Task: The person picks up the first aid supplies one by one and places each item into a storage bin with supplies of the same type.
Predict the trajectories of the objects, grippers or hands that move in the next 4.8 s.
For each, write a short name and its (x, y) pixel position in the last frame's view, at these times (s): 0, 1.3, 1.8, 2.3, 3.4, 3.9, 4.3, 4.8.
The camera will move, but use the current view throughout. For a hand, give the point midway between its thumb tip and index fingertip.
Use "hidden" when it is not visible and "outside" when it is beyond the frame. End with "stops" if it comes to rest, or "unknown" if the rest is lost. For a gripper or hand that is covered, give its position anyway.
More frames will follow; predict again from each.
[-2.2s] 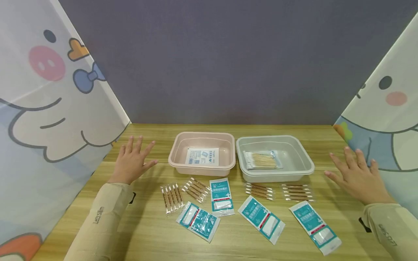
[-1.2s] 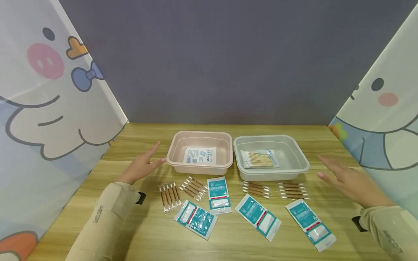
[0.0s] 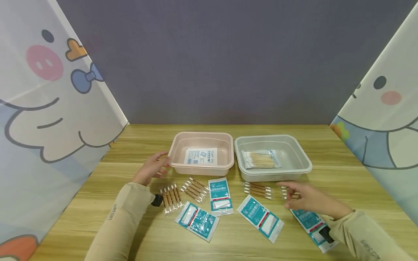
teal and white dressing packet: (261, 218) (259, 218) (259, 219) (259, 214) (247, 183) (237, 174) (230, 164) (221, 155)
right hand: (282, 198) (260, 215) (260, 213) (262, 210) (251, 177) (242, 166) (234, 158) (225, 149)

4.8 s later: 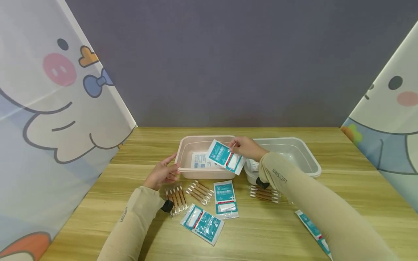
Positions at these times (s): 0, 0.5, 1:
teal and white dressing packet: (226, 157) (215, 147) (212, 145)
right hand: (230, 151) (218, 140) (214, 137)

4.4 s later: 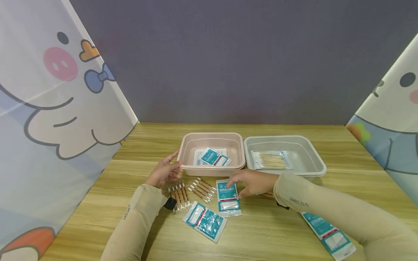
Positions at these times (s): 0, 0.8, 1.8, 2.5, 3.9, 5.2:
teal and white dressing packet: (229, 198) (229, 198) (225, 204) (226, 204) (224, 187) (216, 142)
right hand: (232, 198) (237, 198) (235, 206) (230, 207) (231, 185) (224, 141)

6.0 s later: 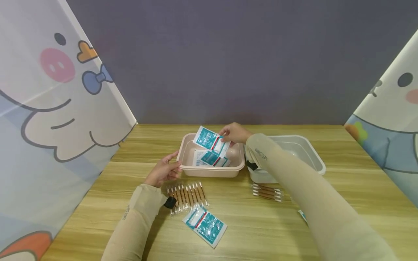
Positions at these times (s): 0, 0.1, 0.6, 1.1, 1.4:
teal and white dressing packet: hidden (212, 141) (213, 138) (208, 143) (205, 147)

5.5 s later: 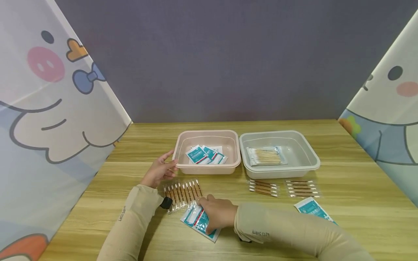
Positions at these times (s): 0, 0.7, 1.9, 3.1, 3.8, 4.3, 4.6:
teal and white dressing packet: (202, 221) (209, 218) (217, 220) (215, 186) (214, 171) (211, 159) (209, 156)
right hand: (200, 225) (211, 221) (220, 218) (220, 183) (219, 168) (217, 154) (214, 149)

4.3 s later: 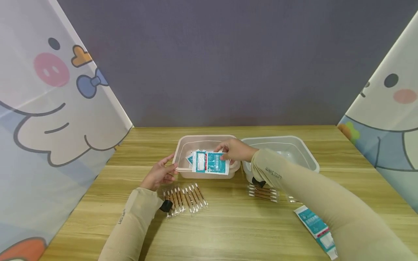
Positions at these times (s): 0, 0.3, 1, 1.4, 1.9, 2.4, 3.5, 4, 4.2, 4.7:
teal and white dressing packet: (211, 163) (209, 160) (201, 147) (201, 144) (204, 147) (210, 151) (206, 162) stops
right hand: (217, 158) (214, 153) (208, 142) (207, 139) (208, 140) (212, 144) (226, 153) (237, 159) (244, 169) (270, 184)

